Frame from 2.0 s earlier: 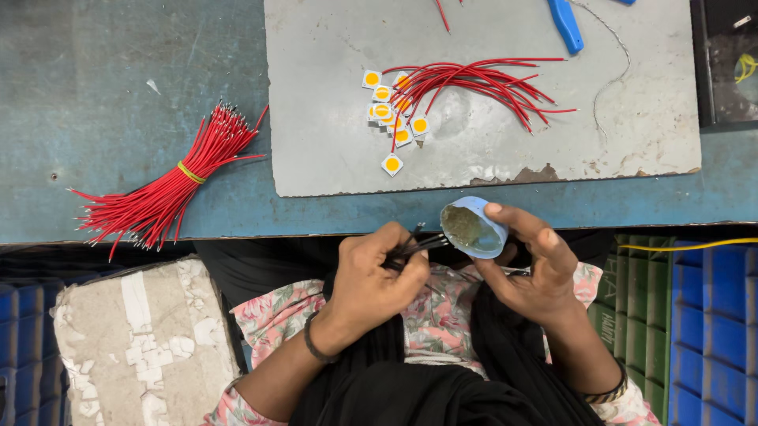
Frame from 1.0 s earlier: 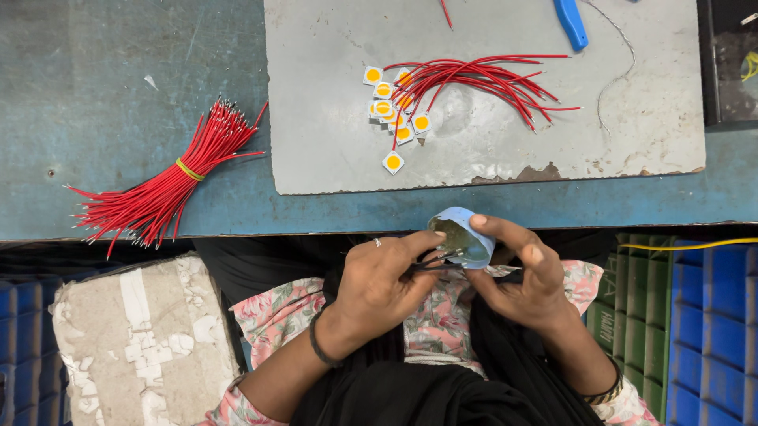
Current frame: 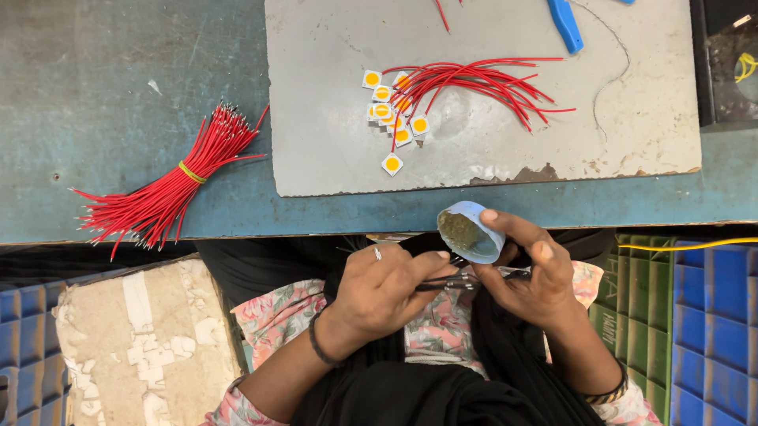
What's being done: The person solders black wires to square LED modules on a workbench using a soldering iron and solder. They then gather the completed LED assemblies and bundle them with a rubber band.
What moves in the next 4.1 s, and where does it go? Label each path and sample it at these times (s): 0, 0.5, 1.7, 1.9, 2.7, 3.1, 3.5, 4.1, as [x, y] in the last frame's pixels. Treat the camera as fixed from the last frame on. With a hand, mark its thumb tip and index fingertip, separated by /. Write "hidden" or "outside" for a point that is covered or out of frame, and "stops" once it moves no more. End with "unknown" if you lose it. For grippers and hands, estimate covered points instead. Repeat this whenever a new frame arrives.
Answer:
bunch of black wires: [424, 283] [410, 256] [401, 255] [400, 258] [409, 247] [402, 246] [392, 236] [413, 253]
left hand: [452, 278]/[440, 254] [442, 265]/[418, 262] [427, 263]/[414, 272] [423, 267]/[413, 282] [422, 255]/[422, 272] [420, 248]/[417, 262] [419, 240]/[388, 252] [438, 254]/[414, 254]
right hand: [473, 257]/[540, 243] [474, 255]/[542, 243] [469, 256]/[539, 236] [470, 255]/[540, 238] [461, 263]/[521, 247] [470, 254]/[532, 234] [470, 252]/[541, 230] [463, 254]/[528, 232]

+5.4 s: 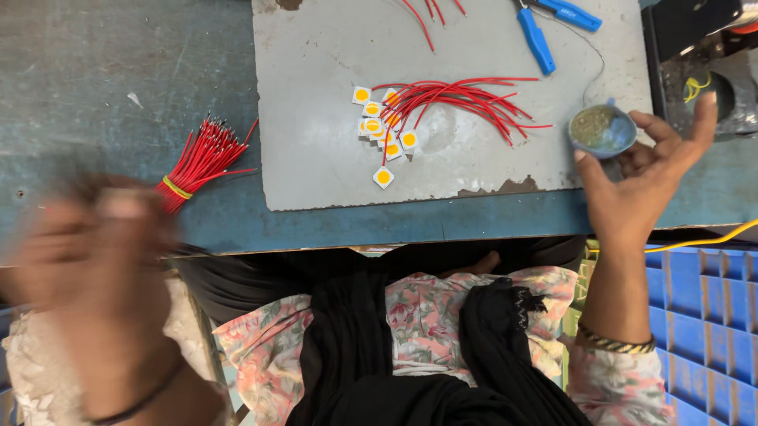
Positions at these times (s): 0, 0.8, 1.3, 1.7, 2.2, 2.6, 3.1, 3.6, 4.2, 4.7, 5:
small blue flux cup: [602, 130] [609, 114] stops
bunch of black wires: [89, 189] [289, 194] [327, 204] [316, 233] [326, 221] [327, 220] [338, 221] [348, 220] stops
yellow and blue soldering iron: hidden hidden hidden [445, 147] [412, 153] [417, 160] [593, 161] [546, 184] [534, 180] [530, 180] [541, 178]
left hand: [145, 202]/[150, 223] [328, 193]/[324, 184] [372, 209]/[369, 192] [371, 227]/[362, 226] [377, 231]/[365, 218] [380, 231]/[368, 212] [393, 235]/[380, 207] [400, 222]/[386, 203] [394, 214]/[388, 201] [401, 217]/[389, 201] [403, 219]/[388, 201]
right hand: [584, 167]/[699, 120] outside outside [430, 184]/[430, 162] [397, 187]/[390, 164] [403, 190]/[395, 167] [636, 174]/[611, 149] [570, 173]/[567, 172] [553, 164]/[559, 165] [552, 162]/[556, 165] [563, 159]/[567, 167]

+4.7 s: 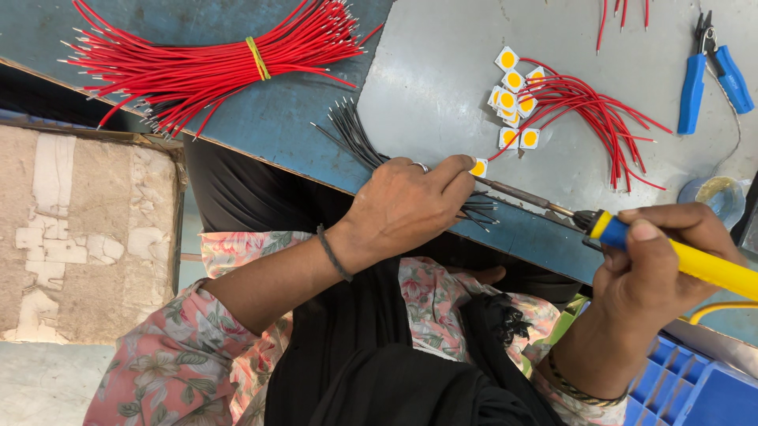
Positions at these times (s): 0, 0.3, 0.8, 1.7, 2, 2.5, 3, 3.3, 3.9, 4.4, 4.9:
bunch of black wires: [403, 180] [403, 179] [404, 182] [372, 169] [367, 164] [364, 163] [365, 165] [365, 165] [368, 165] [296, 69] [335, 77]
yellow and blue soldering iron: [616, 232] [627, 234] [615, 232] outside outside outside outside outside outside outside [618, 79]
square LED module with red lead: [477, 168] [478, 167] [478, 168] [462, 168] [456, 166] [453, 166] [454, 167] [456, 166] [458, 166] [434, 27] [443, 36]
left hand: [455, 204]/[455, 183] [456, 206]/[455, 183] [456, 207]/[455, 182] [432, 203]/[430, 185] [422, 193]/[418, 185] [417, 191]/[416, 184] [421, 192]/[416, 187] [422, 191]/[417, 186] [425, 196]/[419, 187] [382, 80]/[385, 72] [399, 73]/[404, 58]
right hand: [656, 227]/[651, 230] [668, 229]/[659, 236] [646, 225]/[645, 229] outside outside outside outside outside outside outside [563, 119]/[602, 76]

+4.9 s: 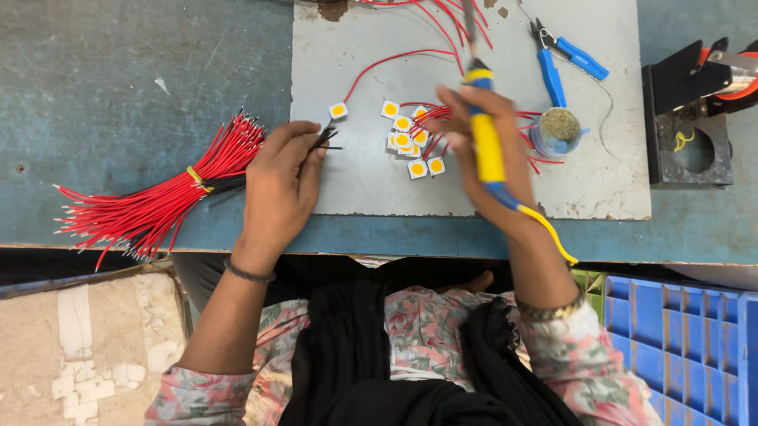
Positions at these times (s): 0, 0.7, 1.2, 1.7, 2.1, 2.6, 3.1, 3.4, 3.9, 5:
bunch of black wires: [270, 168] [307, 196] [305, 213] [308, 225] [311, 228] [322, 228] [326, 225] [327, 224] [331, 224] [311, 213]
yellow and blue soldering iron: [481, 95] [440, 113] [416, 175] [415, 188] [513, 188] [505, 225] [495, 224] [492, 222] [506, 218] [492, 162]
square LED module with red lead: [390, 109] [391, 110] [383, 192] [381, 198] [382, 198] [386, 196] [388, 196] [387, 196] [389, 195] [378, 171]
bunch of LED modules with red leads: [450, 136] [461, 178] [449, 173] [451, 182] stops
left hand: [320, 148]/[319, 136] [352, 202]/[353, 186] [349, 222]/[351, 208] [362, 224]/[354, 224] [365, 230]/[359, 222] [372, 239]/[368, 211] [378, 239]/[370, 211] [380, 237]/[372, 209] [384, 239]/[375, 211] [367, 212]/[362, 196]
right hand: [456, 137]/[470, 96] [419, 168]/[418, 123] [405, 211]/[396, 185] [406, 218]/[397, 198] [514, 220]/[525, 178] [522, 216]/[522, 209] [502, 219]/[505, 212] [502, 219]/[503, 210] [518, 213]/[520, 204] [478, 189]/[482, 165]

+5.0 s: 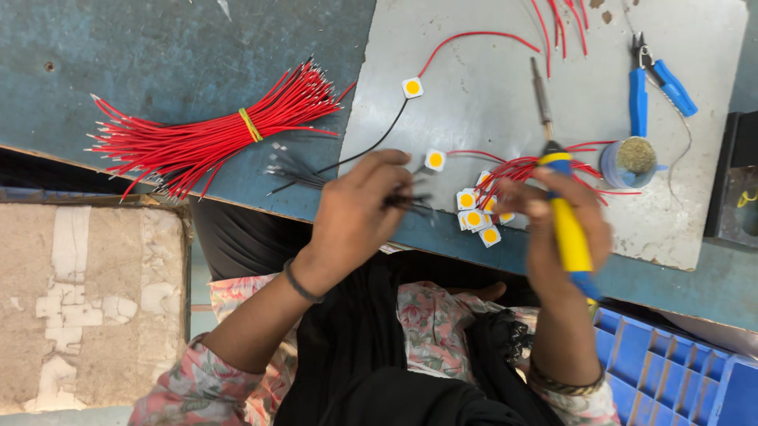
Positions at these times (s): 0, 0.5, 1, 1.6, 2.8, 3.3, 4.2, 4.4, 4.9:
bunch of black wires: [349, 187] [342, 180] [352, 200] [360, 198] [370, 189] [361, 183] [347, 195] stops
yellow and blue soldering iron: [559, 178] [493, 172] [489, 181] [488, 186] [564, 233] [548, 236] [562, 245] [538, 247] [531, 246]
square LED module with red lead: [435, 160] [450, 159] stops
square LED module with red lead: hidden hidden [440, 185] [436, 190] [445, 187] [438, 184] [418, 197] stops
left hand: [407, 199]/[408, 182] [403, 191]/[410, 172] [408, 228]/[414, 209] [413, 229]/[408, 210] [424, 217]/[428, 188] [417, 207]/[426, 184] [393, 226]/[391, 214] [397, 228]/[391, 212] [399, 229]/[395, 210]
right hand: [535, 203]/[545, 178] [458, 216]/[476, 186] [458, 217]/[473, 193] [458, 218]/[472, 199] [585, 232]/[586, 218] [559, 232]/[559, 222] [579, 245]/[579, 233] [550, 244]/[550, 228] [538, 245]/[541, 230]

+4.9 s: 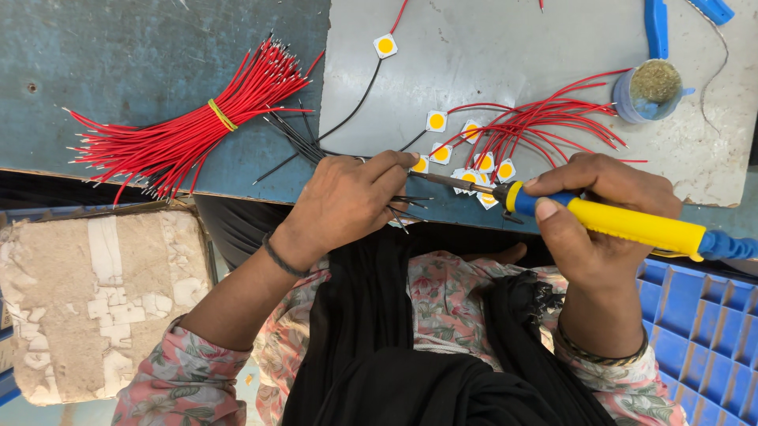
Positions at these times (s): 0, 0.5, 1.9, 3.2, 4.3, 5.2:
bunch of black wires: [345, 173] [346, 173] [337, 168] [347, 164] [355, 156] [358, 154]
yellow and blue soldering iron: [533, 201] [548, 201] [604, 163] [554, 204] [556, 195] [568, 191]
square LED module with red lead: [419, 164] [419, 164] [415, 127] stops
left hand: [401, 201]/[392, 182] [401, 198]/[392, 182] [401, 183]/[407, 163] [408, 185]/[405, 167] [410, 168]/[425, 143] [421, 172]/[428, 142]
right hand: [539, 199]/[544, 182] [555, 199]/[561, 179] [606, 191]/[610, 159] [563, 198]/[568, 187] [554, 184]/[561, 180] [583, 180]/[583, 177]

